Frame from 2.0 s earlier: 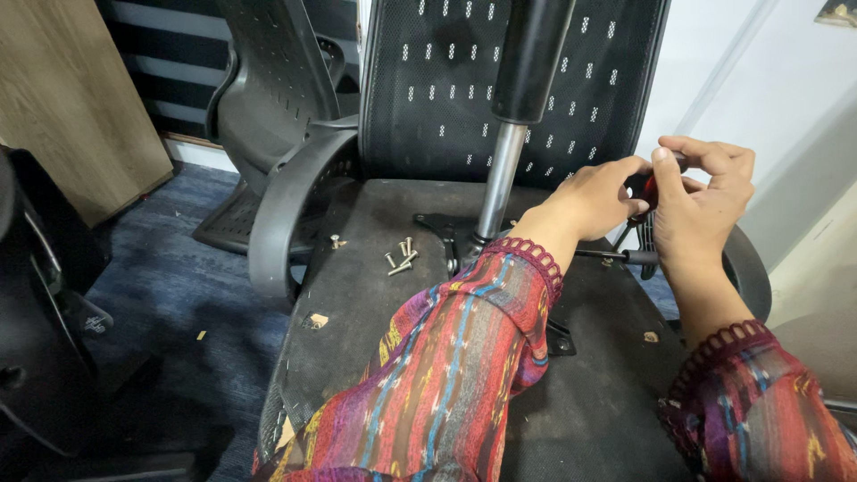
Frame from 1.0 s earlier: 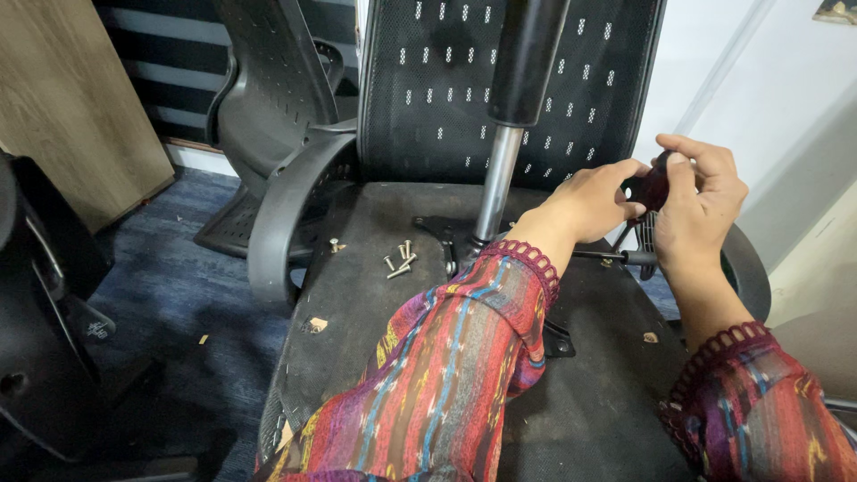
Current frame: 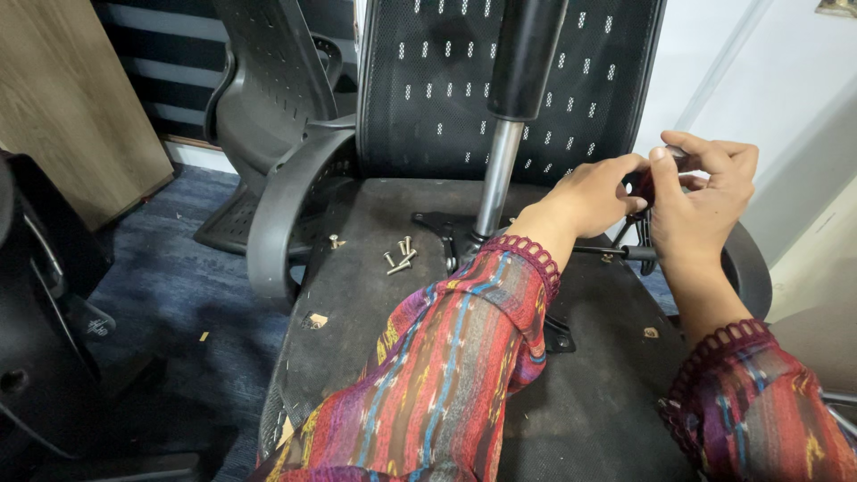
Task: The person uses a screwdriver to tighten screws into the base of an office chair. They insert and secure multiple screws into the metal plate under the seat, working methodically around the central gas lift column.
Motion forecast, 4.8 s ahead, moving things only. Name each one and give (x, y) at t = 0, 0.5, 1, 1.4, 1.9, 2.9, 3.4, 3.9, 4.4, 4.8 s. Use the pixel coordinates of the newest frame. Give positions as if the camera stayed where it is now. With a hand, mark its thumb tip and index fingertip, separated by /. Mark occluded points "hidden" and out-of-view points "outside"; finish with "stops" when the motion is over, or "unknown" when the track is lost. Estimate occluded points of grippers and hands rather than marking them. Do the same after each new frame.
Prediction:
right hand: (660, 153)/(665, 139) (659, 157)/(657, 137) (681, 158)/(668, 137) (660, 160)/(661, 149) (686, 153)/(682, 139) (675, 151)/(660, 140) (660, 155)/(654, 142) (680, 153)/(674, 135) (695, 157)/(682, 141) (664, 156)/(662, 143)

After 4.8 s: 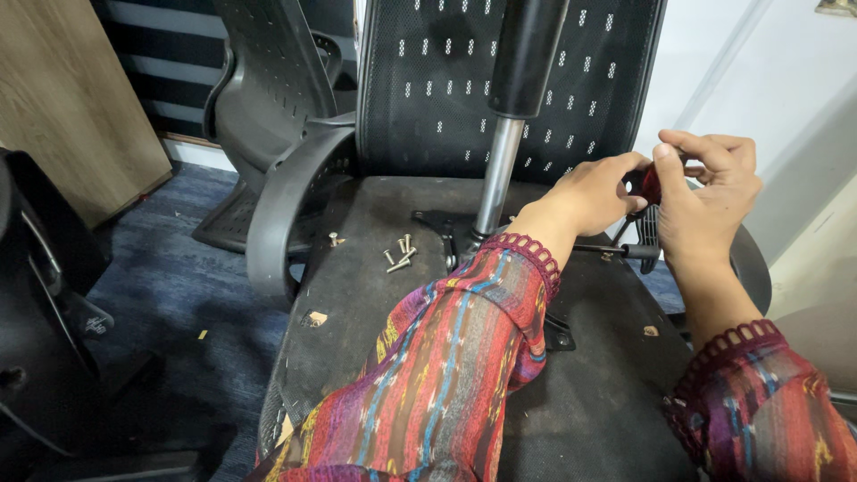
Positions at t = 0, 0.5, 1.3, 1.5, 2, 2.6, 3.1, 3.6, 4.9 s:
red and black handled screwdriver: (648, 190) (646, 189) (647, 191) (644, 196) (638, 197) stops
left hand: (643, 205)/(646, 165) (643, 203)/(645, 167) (644, 202)/(647, 168) (648, 187)/(646, 165) (650, 171)/(642, 159) (643, 178)/(640, 161) stops
right hand: (665, 154)/(663, 141) (664, 146)/(660, 136) (665, 151)/(659, 139) (666, 149)/(655, 136) (653, 150)/(652, 138) (648, 148)/(655, 140) (653, 151)/(647, 143) stops

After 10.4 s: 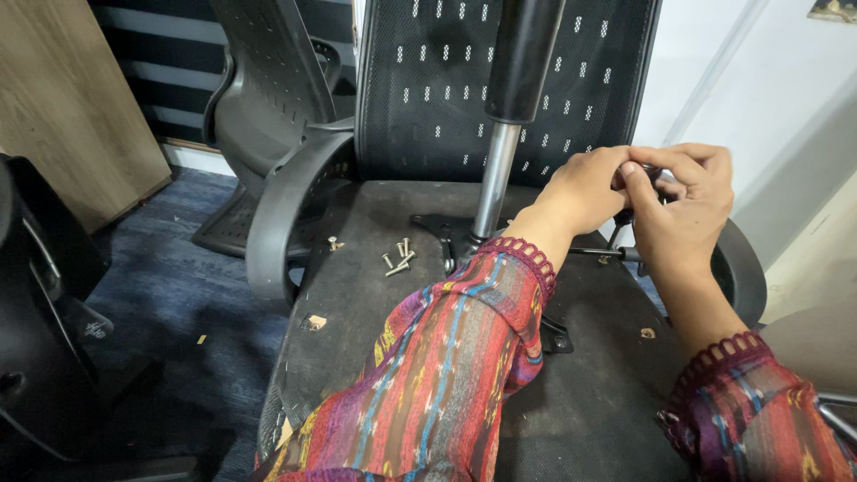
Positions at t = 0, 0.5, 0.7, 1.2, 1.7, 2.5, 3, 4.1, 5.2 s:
right hand: (631, 166)/(635, 153) (653, 159)/(645, 147) (636, 163)/(639, 150) (648, 161)/(638, 148) (654, 160)/(645, 146) (643, 162)/(636, 146) (656, 163)/(646, 148) (637, 160)/(636, 147) (655, 160)/(645, 146)

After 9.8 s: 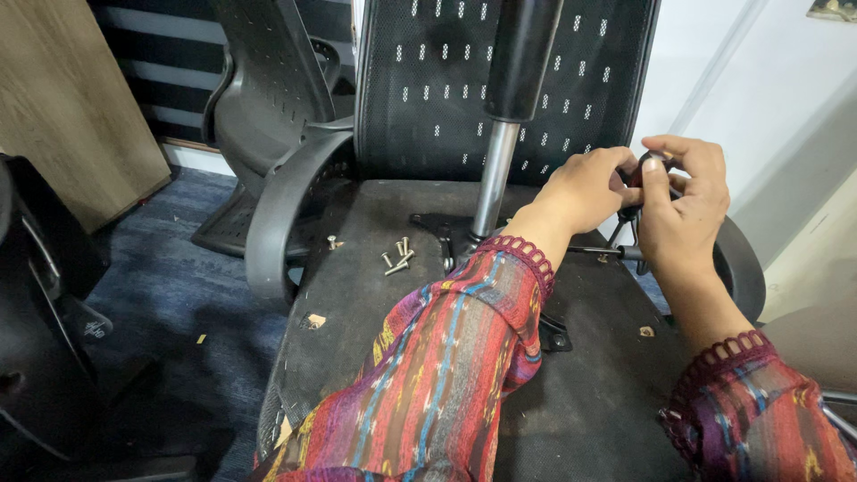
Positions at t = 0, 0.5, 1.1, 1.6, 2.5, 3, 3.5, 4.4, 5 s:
red and black handled screwdriver: (629, 208) (626, 211) (625, 211) (626, 210) (625, 212) (626, 211) (628, 208) (621, 210) (651, 197)
left hand: (641, 195)/(632, 175) (637, 196)/(635, 171) (637, 197)/(634, 167) (637, 197)/(632, 168) (634, 200)/(631, 168) (636, 198)/(631, 175) (636, 196)/(629, 176) (634, 195)/(630, 175) (601, 185)/(606, 172)
right hand: (655, 163)/(648, 149) (641, 160)/(640, 147) (637, 162)/(635, 152) (638, 163)/(636, 151) (636, 162)/(637, 151) (650, 164)/(638, 151) (658, 162)/(644, 152) (635, 164)/(637, 158) (666, 173)/(674, 148)

